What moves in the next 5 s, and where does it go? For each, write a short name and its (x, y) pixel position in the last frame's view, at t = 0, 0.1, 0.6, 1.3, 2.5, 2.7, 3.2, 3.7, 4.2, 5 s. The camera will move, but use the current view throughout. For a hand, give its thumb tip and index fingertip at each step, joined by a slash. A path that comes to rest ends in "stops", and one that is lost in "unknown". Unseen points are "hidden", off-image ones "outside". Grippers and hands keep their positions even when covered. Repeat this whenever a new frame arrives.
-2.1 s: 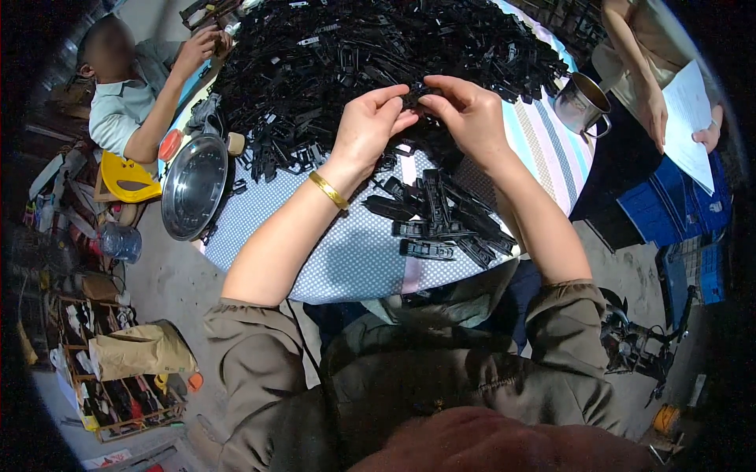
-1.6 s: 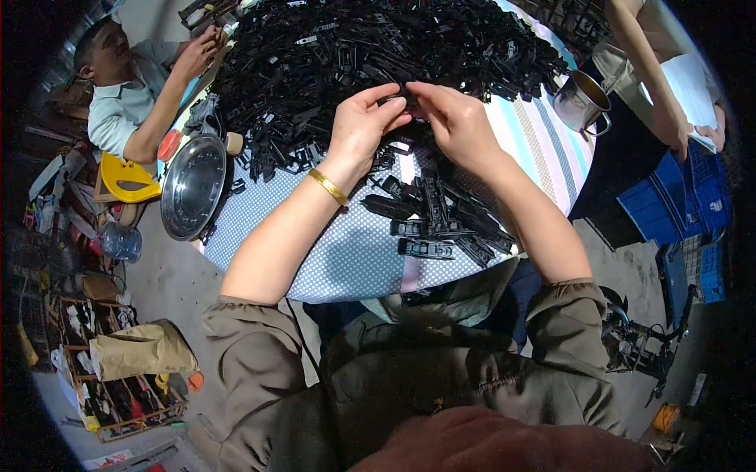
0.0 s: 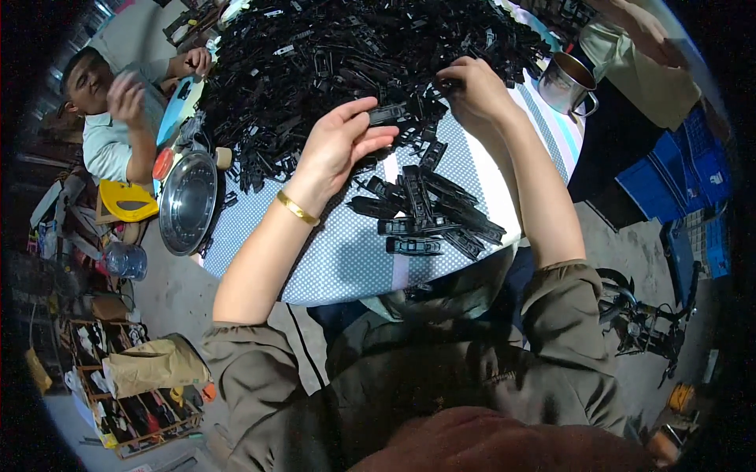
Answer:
black plastic buckle: (385, 114) (388, 116) (378, 118) (375, 105) (429, 188) stops
black plastic buckle: hidden hidden hidden hidden hidden hidden hidden (371, 105) (374, 115) (391, 117)
left hand: (365, 112)/(373, 104) (368, 116)/(377, 105) (363, 117)/(372, 105) (370, 113)/(370, 91) (382, 98)/(387, 84) (368, 63)/(379, 47) (351, 52)/(346, 36) (351, 83)/(375, 93) (360, 102)/(375, 97) (374, 113)/(379, 106)
right hand: (461, 90)/(447, 73) (454, 96)/(441, 80) (400, 122)/(391, 101) (387, 118)/(380, 98) (463, 74)/(455, 65) (464, 92)/(459, 85) (453, 92)/(449, 79) (403, 107)/(395, 97) (400, 121)/(388, 111) (487, 73)/(479, 60)

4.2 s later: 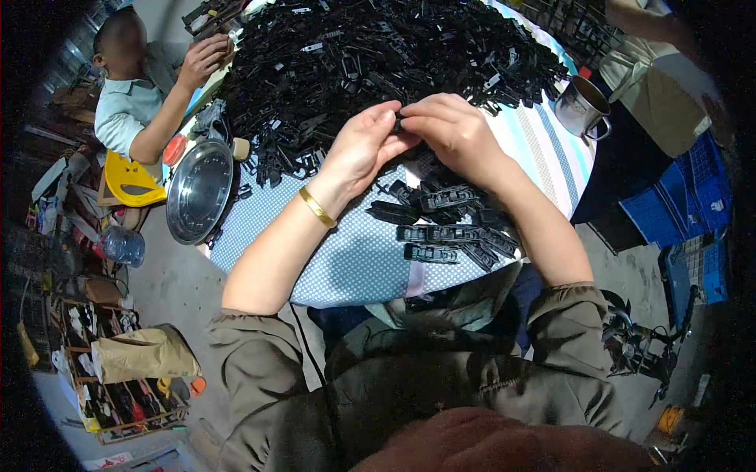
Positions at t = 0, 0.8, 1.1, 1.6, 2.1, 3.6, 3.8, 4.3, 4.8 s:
black plastic buckle: (399, 122) (416, 125) (415, 124) (415, 126) (401, 117) (407, 120) (407, 121) (406, 118) (398, 124)
left hand: (387, 107)/(399, 104) (400, 120)/(404, 113) (396, 118)/(403, 114) (398, 121)/(407, 116) (403, 118)/(406, 107) (392, 117)/(396, 103) stops
right hand: (424, 130)/(415, 119) (506, 90)/(498, 77) (499, 84)/(503, 79) (458, 87)/(450, 74) (419, 116)/(412, 101) (426, 117)/(425, 93) (439, 105)/(443, 83) (425, 127)/(414, 112) (423, 134)/(408, 118)

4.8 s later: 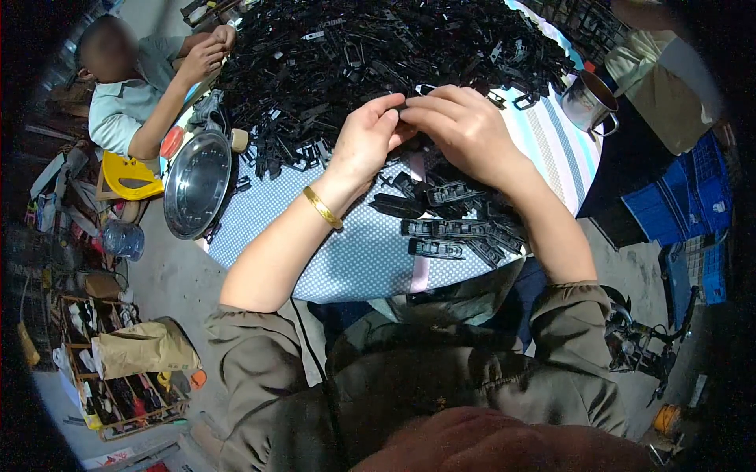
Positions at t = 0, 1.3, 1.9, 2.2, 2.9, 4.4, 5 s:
bunch of black plastic buckles: (451, 219) (466, 260) (454, 297) (444, 299) (444, 299) hidden hidden
left hand: (400, 111)/(404, 99) (456, 298)/(478, 246) (431, 345)/(455, 331) (439, 275)/(449, 233) (453, 260)/(454, 251) (385, 103)/(393, 94) (407, 121)/(410, 116)
right hand: (428, 124)/(414, 107) (474, 302)/(487, 260) (481, 327)/(488, 320) (480, 186)/(473, 165) (480, 322)/(482, 295) (454, 103)/(457, 96) (447, 59)/(459, 61)

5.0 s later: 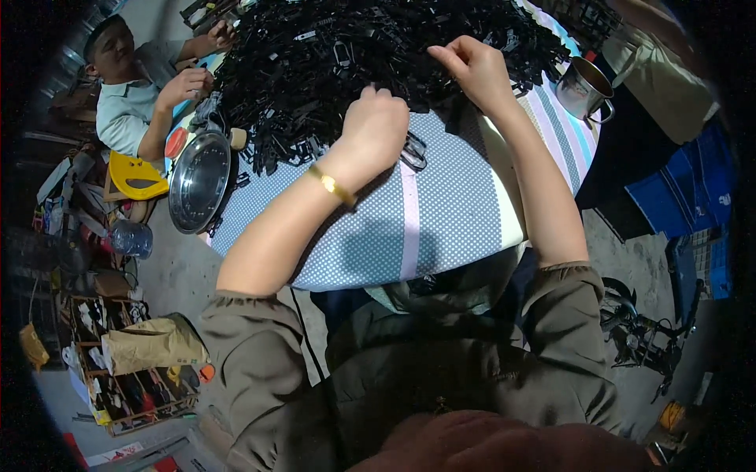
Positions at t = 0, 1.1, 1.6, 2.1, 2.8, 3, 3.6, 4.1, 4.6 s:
black plastic buckle: hidden (376, 88) (375, 98) (368, 93) (389, 108) (391, 104) (384, 102) (447, 192) (447, 192)
left hand: (396, 116)/(398, 111) (364, 97)/(368, 80) (373, 100)/(375, 84) (349, 90)/(360, 84) (371, 97)/(394, 98) (378, 102)/(391, 97) (384, 102)/(389, 80) (430, 154)/(431, 132) (371, 104)/(372, 88)
right hand: (433, 53)/(446, 55) (401, 84)/(408, 87) (393, 99)/(412, 100) (414, 112)/(402, 92) (412, 94)/(399, 93) (408, 95)/(393, 86) (409, 94)/(397, 81) (423, 86)/(418, 60) (419, 75)/(423, 59)

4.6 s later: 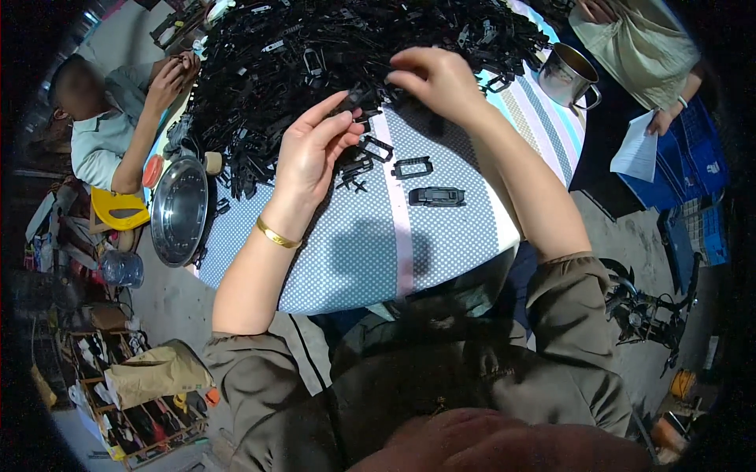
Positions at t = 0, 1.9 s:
black plastic buckle: (351, 104) (370, 117)
left hand: (346, 113)/(346, 96) (345, 108)/(367, 109)
right hand: (395, 77)/(397, 59) (396, 105)/(376, 103)

